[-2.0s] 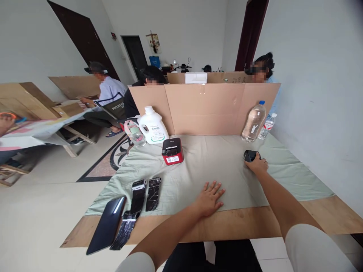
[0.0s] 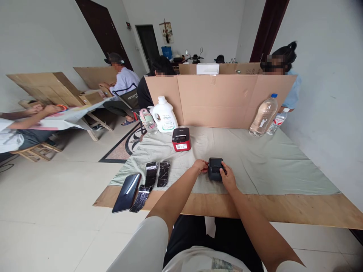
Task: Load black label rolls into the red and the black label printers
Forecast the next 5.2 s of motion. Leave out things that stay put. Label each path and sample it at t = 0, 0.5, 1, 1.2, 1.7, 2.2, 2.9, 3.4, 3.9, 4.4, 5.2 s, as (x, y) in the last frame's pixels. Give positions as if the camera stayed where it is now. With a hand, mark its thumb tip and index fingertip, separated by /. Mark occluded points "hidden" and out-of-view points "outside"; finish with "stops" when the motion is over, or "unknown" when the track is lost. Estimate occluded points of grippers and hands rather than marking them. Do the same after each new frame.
black label roll with short tail: hidden hidden hidden hidden (216, 161) (216, 162) (215, 163) (168, 189) (171, 189) (171, 189) hidden
black label roll with long glossy tail: (141, 198) (141, 198) (141, 198) (141, 198) (141, 198) (141, 198) (141, 198) (140, 201) (140, 203) (166, 193) (216, 163)
right hand: (221, 169)/(221, 163) (221, 167)/(221, 164) (219, 167)/(218, 159) (220, 162)/(219, 157) (222, 159)/(219, 156) (225, 161)/(221, 158) stops

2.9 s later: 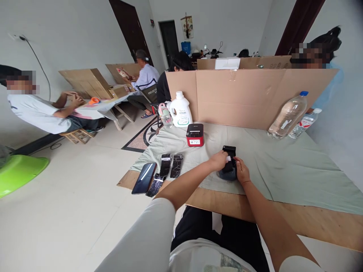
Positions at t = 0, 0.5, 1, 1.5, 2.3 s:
black label roll with short tail: (228, 162) (180, 181) (183, 180) (183, 180) hidden
black label roll with long glossy tail: (155, 185) (155, 187) (155, 189) (180, 183) (229, 162)
left hand: (225, 161)/(226, 158) (179, 174)/(184, 171) (158, 182)/(162, 172) (180, 187)/(183, 182) (230, 164)/(228, 159)

